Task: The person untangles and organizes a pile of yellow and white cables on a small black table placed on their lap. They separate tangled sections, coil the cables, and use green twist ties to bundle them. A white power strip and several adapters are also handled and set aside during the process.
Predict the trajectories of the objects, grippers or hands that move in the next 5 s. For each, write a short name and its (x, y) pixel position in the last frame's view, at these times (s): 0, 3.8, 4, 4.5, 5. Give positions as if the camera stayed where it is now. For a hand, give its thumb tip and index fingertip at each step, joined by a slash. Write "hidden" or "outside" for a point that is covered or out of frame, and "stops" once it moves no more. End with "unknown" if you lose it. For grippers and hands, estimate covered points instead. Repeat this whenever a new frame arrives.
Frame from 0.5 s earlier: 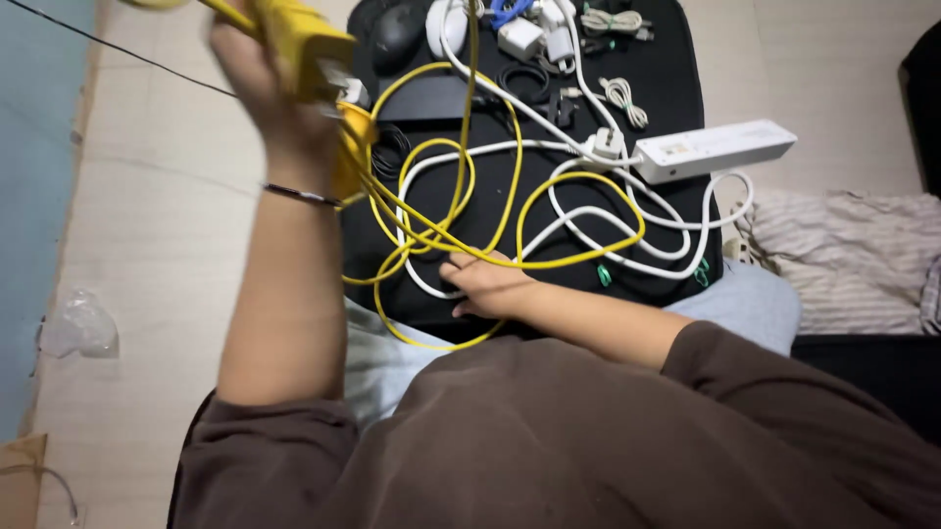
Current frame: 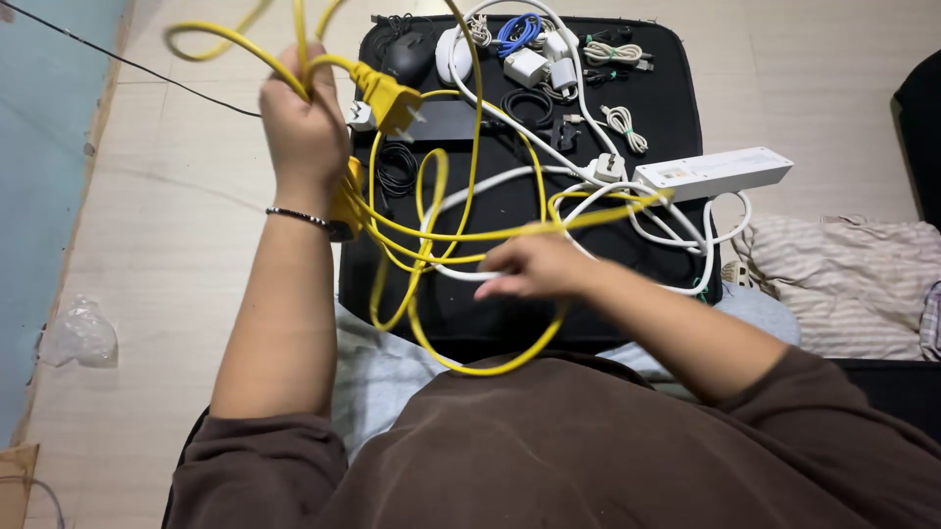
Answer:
yellow extension cord: (397, 213) (481, 239) (445, 207) (457, 215) (457, 215)
white power strip with cord: (603, 206) (643, 188) (639, 166) (631, 162) (627, 174)
left hand: (321, 45)/(333, 81) (492, 162)/(482, 142) (508, 173)/(497, 151) (504, 154)/(499, 153) (475, 118)/(476, 121)
right hand: (487, 299)/(489, 278) outside/(851, 60) (727, 87)/(705, 115) (691, 104)/(668, 115) (621, 191)/(616, 192)

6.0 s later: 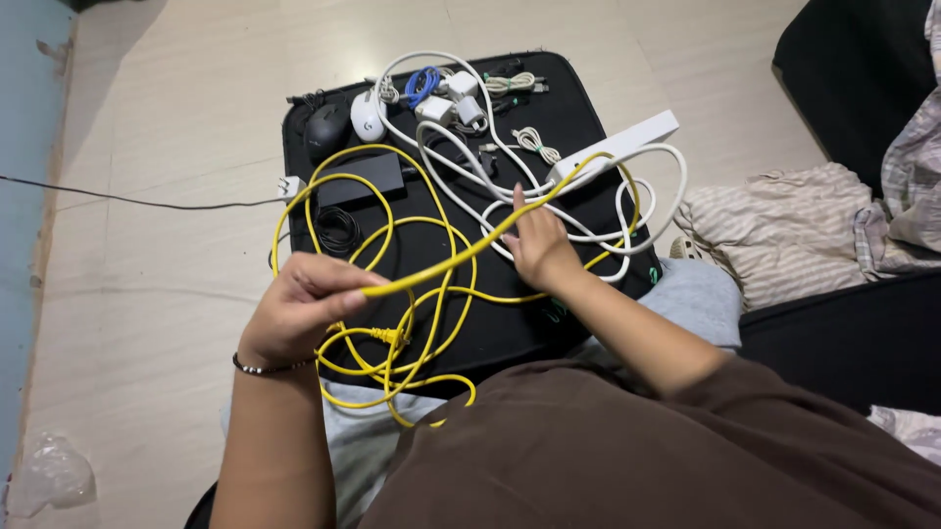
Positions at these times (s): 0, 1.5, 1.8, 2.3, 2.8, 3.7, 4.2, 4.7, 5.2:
yellow extension cord: (394, 291) (370, 326) (372, 309) (356, 288) stops
white power strip with cord: (566, 198) (555, 200) (555, 200) (548, 207) (551, 207) (541, 193) (534, 199) (498, 185) (505, 183)
left hand: (363, 299)/(381, 285) (295, 226)/(307, 228) (443, 336)/(429, 324) (489, 228)/(487, 222) (491, 295)/(519, 256) (511, 207)/(508, 158) (502, 21)/(516, 51) outside/(220, 3) (463, 162)/(470, 177)
right hand: (509, 236)/(515, 196) (384, 441)/(355, 419) (469, 363)/(435, 357) (540, 246)/(541, 232) (605, 175)/(589, 160) (565, 205)/(549, 175) (486, 142)/(479, 96) (445, 143)/(450, 136) (463, 43)/(461, 46)

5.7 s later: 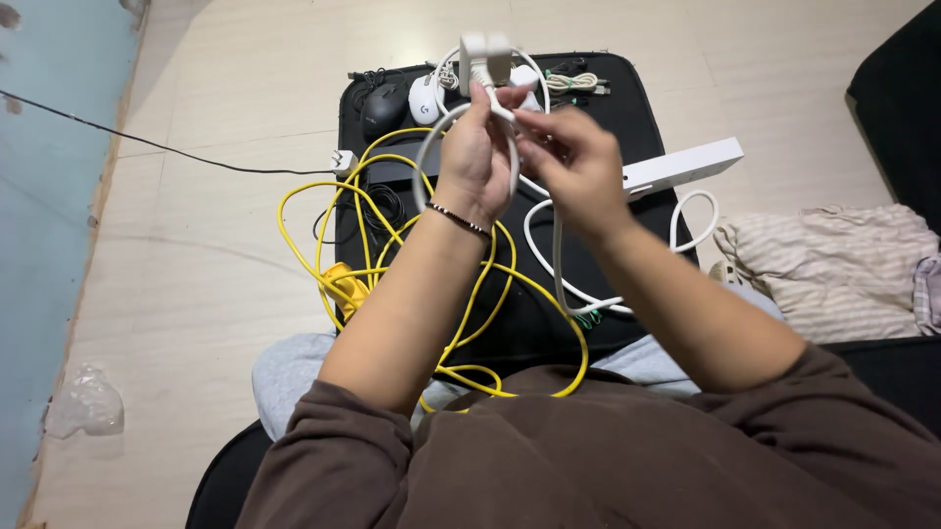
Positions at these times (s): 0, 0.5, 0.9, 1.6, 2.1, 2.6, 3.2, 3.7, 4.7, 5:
white power strip with cord: (544, 176) (526, 174) (513, 167) (506, 185) (499, 187) (484, 166) (518, 163) (514, 177) (519, 152) (464, 179)
left hand: (465, 81)/(508, 89) outside/(451, 37) (463, 205)/(489, 252) (429, 181)/(455, 193) (417, 106)/(457, 129) (310, 74)/(353, 95) (207, 117)/(252, 130) (235, 103)/(282, 121) (494, 122)/(487, 167) (383, 54)/(422, 91)
right hand: (525, 153)/(523, 123) (533, 265)/(530, 264) (498, 136)/(483, 146) (455, 201)/(455, 185) (507, 198)/(504, 170) (599, 141)/(593, 151) (839, 101)/(800, 135) (705, 136)/(692, 144) (589, 108)/(559, 115) (522, 293)/(496, 265)

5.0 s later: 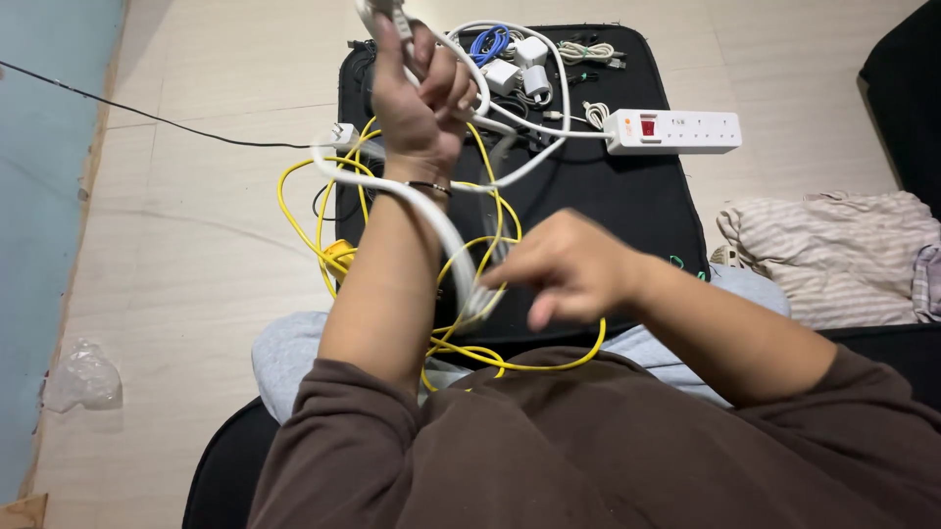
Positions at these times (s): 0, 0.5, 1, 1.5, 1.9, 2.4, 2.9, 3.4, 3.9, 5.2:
white power strip with cord: (470, 154) (497, 152) (502, 145) (499, 140) (496, 141) (536, 185) (529, 191) (524, 185) (537, 154) (536, 90)
left hand: (387, 24)/(427, 65) (463, 79)/(487, 144) (469, 56)/(498, 125) (418, 28)/(467, 85) (365, 18)/(431, 67) (484, 119)/(503, 194) (522, 152)/(531, 219) (510, 153)/(544, 195) (472, 128)/(474, 125) (375, 13)/(459, 80)
right hand: (527, 277)/(501, 248) (535, 116)/(524, 58) (556, 109)/(591, 12) (541, 175)/(505, 133) (529, 153)/(524, 150) (562, 81)/(537, 58) (547, 123)/(502, 103) (554, 220)/(526, 153) (562, 156)/(555, 116) (596, 82)/(545, 54)

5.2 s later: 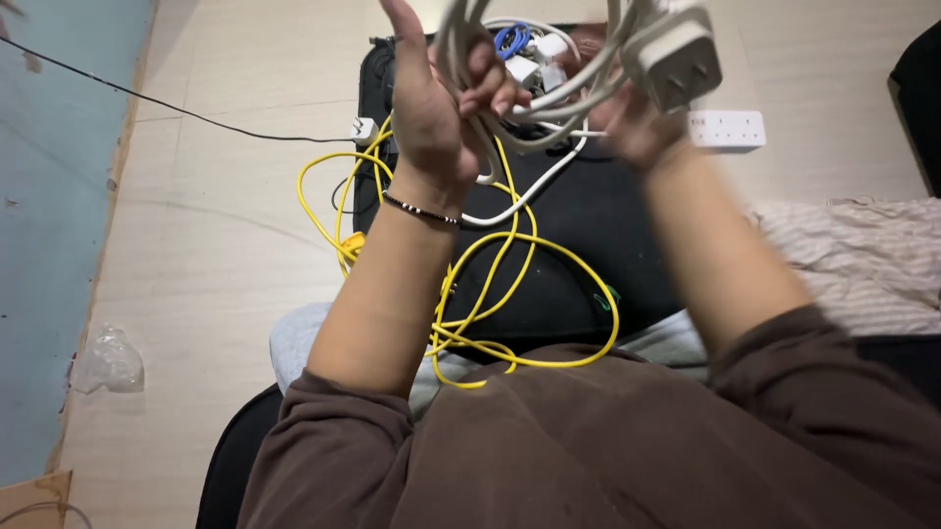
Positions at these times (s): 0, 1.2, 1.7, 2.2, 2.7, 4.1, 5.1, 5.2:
white power strip with cord: (551, 88) (466, 149) (471, 128) (459, 133) (494, 127) (381, 92) (366, 131) (367, 129)
left hand: (393, 10)/(474, 77) (408, 72)/(391, 141) (447, 119)/(482, 142) (437, 127)/(474, 124) (449, 114)/(494, 137) (233, 80)/(302, 124) (205, 109)/(267, 142) (234, 100)/(287, 132)
right hand: (611, 81)/(561, 52) (543, 64)/(543, 68) (459, 57)/(470, 69) (453, 131)/(450, 116) (508, 60)/(525, 75) (609, 160)/(606, 109) (599, 226)/(567, 210) (596, 229)/(561, 208)

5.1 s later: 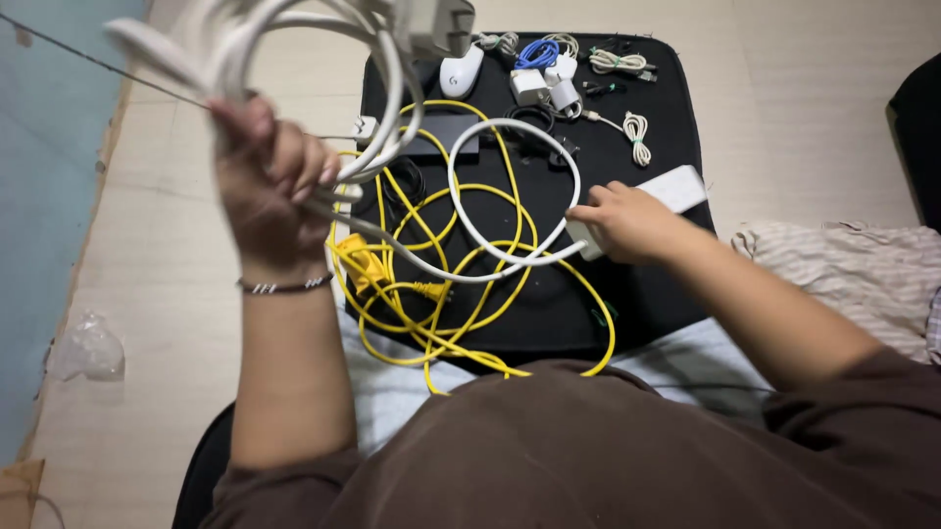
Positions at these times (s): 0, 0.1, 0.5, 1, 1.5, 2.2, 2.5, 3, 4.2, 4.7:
white power strip with cord: (368, 132) (369, 131) (450, 138) (502, 177) (541, 136) (513, 129) (528, 127) (515, 158) (409, 164) (440, 148)
left hand: (201, 107)/(264, 142) (232, 99)/(286, 132) (379, 83)/(392, 122) (511, 152)/(503, 133) (460, 136)/(471, 133) (475, 95)/(480, 111) (495, 111)/(472, 93) (515, 122)/(495, 116) (370, 87)/(360, 131) (407, 70)/(462, 110)
right hand: (598, 236)/(568, 218) (596, 239)/(561, 217) (510, 201)/(532, 153) (522, 131)/(509, 108) (573, 63)/(571, 69) (542, 123)/(549, 126) (582, 69)/(579, 76) (527, 98)/(544, 88) (551, 84)/(550, 83) (457, 133)/(453, 105)

